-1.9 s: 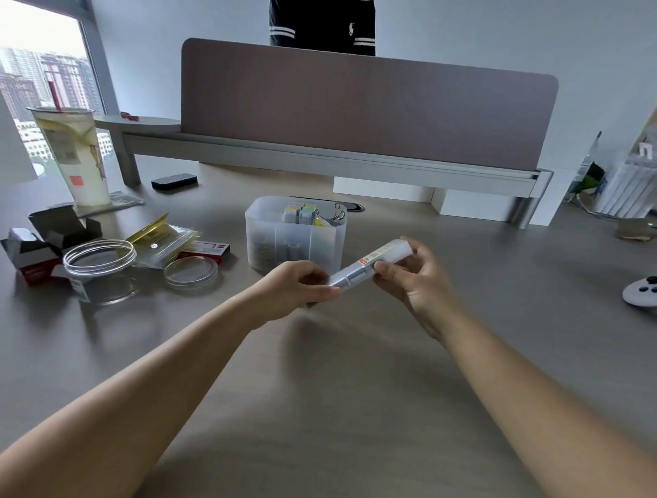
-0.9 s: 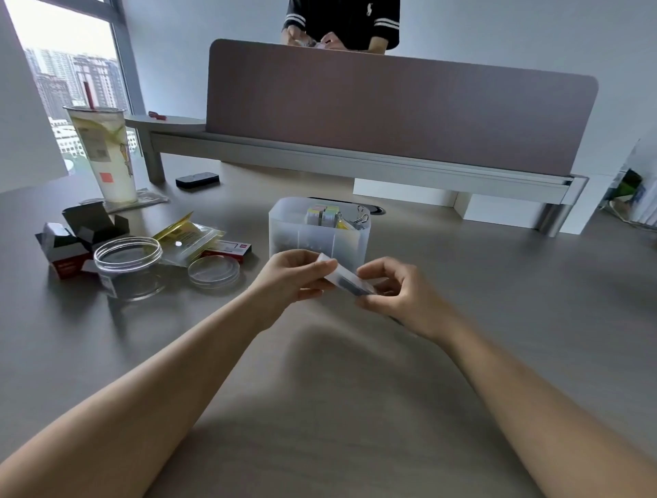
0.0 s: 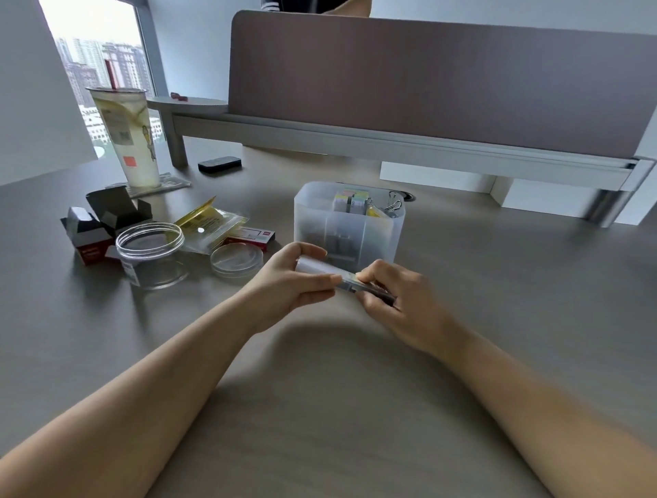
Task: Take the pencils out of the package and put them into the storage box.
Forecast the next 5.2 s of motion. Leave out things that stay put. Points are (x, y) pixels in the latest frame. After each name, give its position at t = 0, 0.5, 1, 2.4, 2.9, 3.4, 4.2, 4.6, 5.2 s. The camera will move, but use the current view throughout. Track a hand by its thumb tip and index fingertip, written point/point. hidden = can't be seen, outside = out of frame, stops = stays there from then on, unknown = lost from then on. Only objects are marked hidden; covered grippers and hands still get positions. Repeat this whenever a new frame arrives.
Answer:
translucent pencil case: (344, 279) (346, 275) (343, 279) (367, 285) (380, 262) (379, 307) (397, 288) (387, 296) (391, 311)
bunch of black pencils: (368, 289) (369, 286) (366, 289) (379, 296) (392, 269) (390, 293) (406, 302) (390, 291) (380, 295)
left hand: (338, 277)/(332, 253) (339, 269)/(335, 246) (335, 274)/(333, 252) (349, 312)/(333, 276) (346, 241)/(369, 262) (378, 300)/(396, 258) (359, 293)/(355, 220) (361, 246)/(361, 243) (347, 309)/(362, 262)
right hand: (357, 290)/(354, 284) (359, 283)/(365, 282) (355, 285)/(366, 291) (391, 255)/(401, 266) (413, 236)/(428, 235) (397, 262)/(394, 254) (387, 271)/(375, 255) (383, 277)/(366, 258) (392, 283)/(396, 274)

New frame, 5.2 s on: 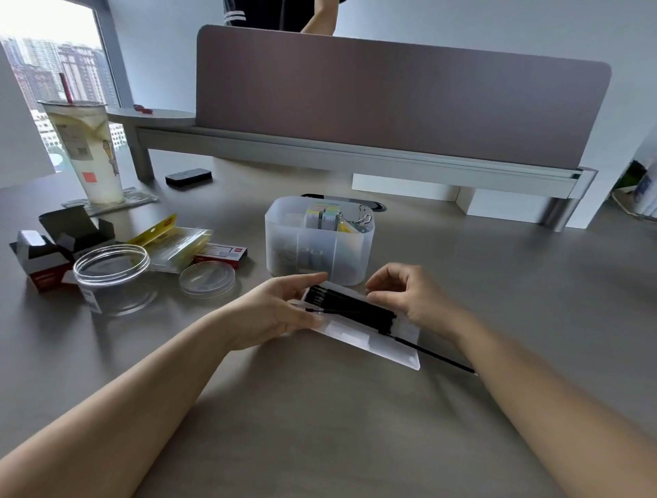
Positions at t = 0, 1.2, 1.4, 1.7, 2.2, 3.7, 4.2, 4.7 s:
translucent pencil case: (362, 324) (365, 320) (364, 320) (362, 321) (360, 320) (364, 320) (331, 318) (278, 275)
bunch of black pencils: (351, 309) (357, 303) (357, 304) (355, 306) (355, 306) (360, 288) (359, 222) (332, 152)
left hand: (319, 325)/(334, 277) (336, 325)/(336, 273) (331, 331)/(335, 274) (330, 332)/(334, 275) (326, 331)/(334, 276) (324, 326)/(333, 283) (284, 316)/(295, 277) (227, 276)/(244, 234)
right hand: (362, 296)/(365, 288) (371, 307)/(368, 291) (373, 309)/(369, 294) (369, 306)/(367, 291) (370, 308)/(361, 300) (373, 310)/(379, 312) (338, 236)/(355, 256) (308, 156)/(313, 175)

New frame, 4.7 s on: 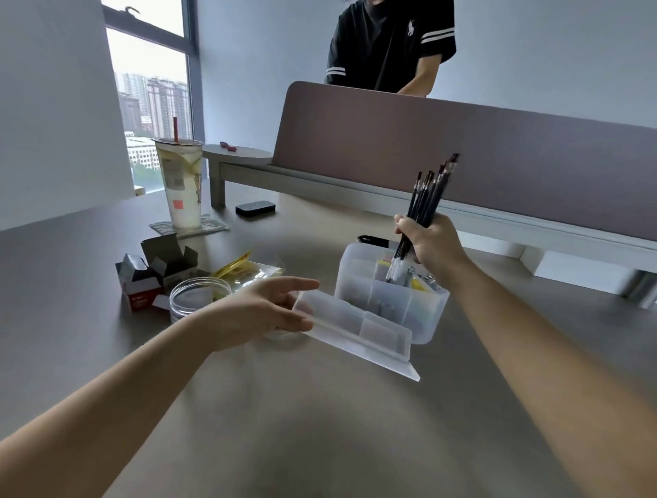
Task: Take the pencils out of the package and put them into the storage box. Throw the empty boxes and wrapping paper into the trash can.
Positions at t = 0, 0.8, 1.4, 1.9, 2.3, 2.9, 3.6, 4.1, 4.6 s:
translucent pencil case: (355, 331) (340, 321) (335, 318) (317, 339) (265, 329) (83, 388) (126, 376) outside outside
bunch of black pencils: (421, 214) (367, 230) (355, 254) stops
clear round plastic jar: (199, 300) (199, 300) (199, 300) (199, 300) (199, 300) (199, 300) (271, 306) outside outside
left hand: (307, 326)/(324, 283) (292, 313)/(309, 275) (294, 316)/(306, 275) (272, 334)/(281, 297) (238, 295)/(235, 310) (96, 279)/(106, 315) (145, 320)/(149, 336) outside outside
right hand: (394, 213)/(395, 232) (350, 254)/(352, 255) (369, 261)/(371, 226) (330, 357)/(333, 312) (295, 331)/(289, 319) (188, 330)/(226, 269) (245, 326)/(275, 276) outside outside

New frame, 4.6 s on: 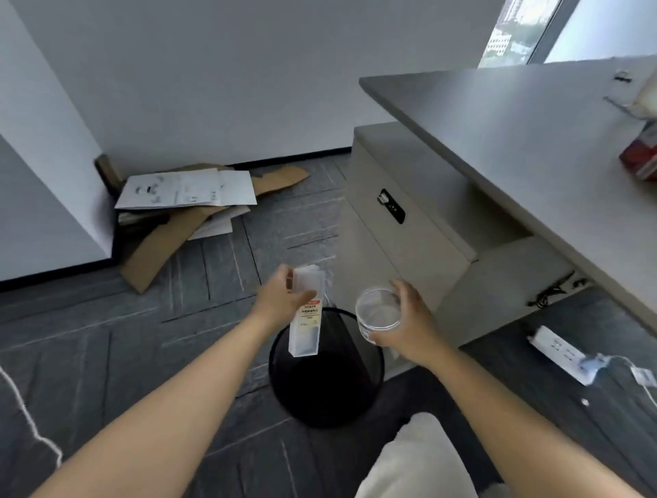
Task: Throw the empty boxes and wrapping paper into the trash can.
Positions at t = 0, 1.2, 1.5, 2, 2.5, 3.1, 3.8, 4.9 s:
translucent pencil case: (307, 312) (327, 406) (327, 406) (327, 406) (327, 406) (327, 406) (327, 406) hidden
clear round plastic jar: (379, 313) (346, 390) stops
clear round lid: outside outside outside outside outside outside (473, 282) (333, 362)
bunch of clear and yellow wrappers: outside outside outside outside outside outside (355, 238) (318, 385)
left hand: (314, 288)/(303, 279) (485, 219)/(482, 165) outside outside outside outside (347, 223)/(327, 209) (308, 351)/(299, 330)
right hand: (362, 333)/(387, 277) (540, 245)/(541, 198) outside outside outside outside (470, 336)/(502, 241) (346, 354)/(352, 327)

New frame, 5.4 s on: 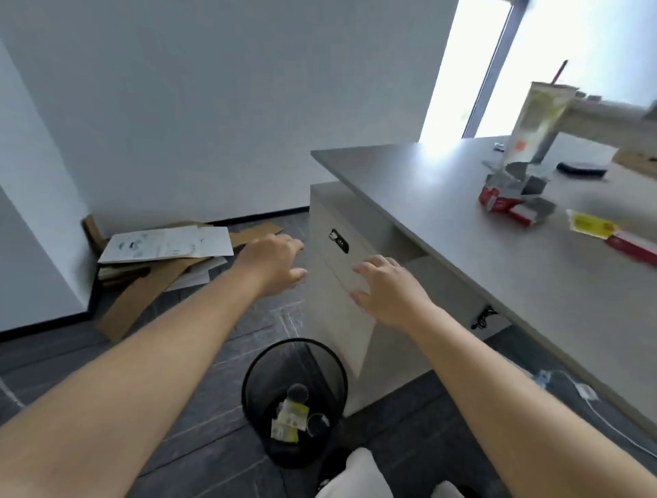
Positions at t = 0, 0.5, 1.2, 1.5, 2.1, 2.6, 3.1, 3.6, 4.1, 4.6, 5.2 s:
small yellow wrapper: (592, 224) (592, 224) (592, 224) (592, 224) (592, 224) (592, 224) (592, 224) (592, 224) (592, 224) (592, 224) (563, 225)
flat red and white box: (632, 246) (632, 246) (615, 244) (614, 245) (544, 236) (333, 271) (311, 365) (297, 413) stops
tiny red and white box: (524, 215) (524, 215) (514, 219) (511, 221) (454, 208) (264, 272) (276, 369) (266, 385) hidden hidden hidden
open red and white carton: (500, 193) (500, 193) (519, 207) (519, 211) (477, 196) stops
left hand: (308, 267)/(304, 240) (508, 247)/(503, 215) (526, 226)/(514, 187) (514, 220)/(511, 208) (454, 209)/(435, 209) (261, 274)/(259, 273) (271, 371)/(273, 365) (273, 351)/(271, 340) (322, 240)/(317, 216) (462, 218)/(454, 184) (480, 210)/(464, 174)
right hand: (351, 285)/(351, 260) (595, 275)/(601, 246) (609, 248)/(626, 233) (607, 251)/(619, 235) (525, 245)/(544, 217) (328, 283)/(334, 251) (310, 371)/(313, 353) (320, 348)/(324, 336) (384, 259)/(386, 238) (540, 240)/(549, 219) (542, 225)/(570, 215)

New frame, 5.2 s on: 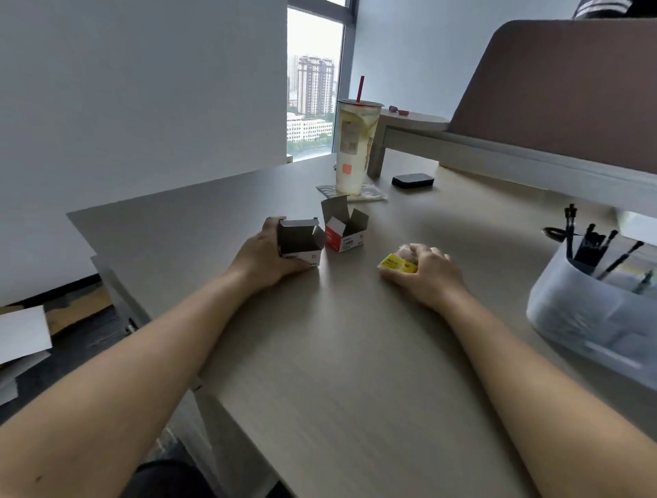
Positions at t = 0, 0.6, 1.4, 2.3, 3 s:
small yellow wrapper: (400, 262) (371, 234) (368, 228) (77, 438) outside
open red and white carton: (300, 242) (276, 233) (275, 230) outside outside
open red and white carton: (344, 227) (344, 227) (339, 229) outside outside
left hand: (308, 261)/(285, 215) (284, 251)/(265, 217) (283, 246)/(266, 217) outside outside
right hand: (380, 267)/(407, 244) (363, 226)/(369, 227) (355, 216)/(368, 208) (16, 472)/(19, 435) outside

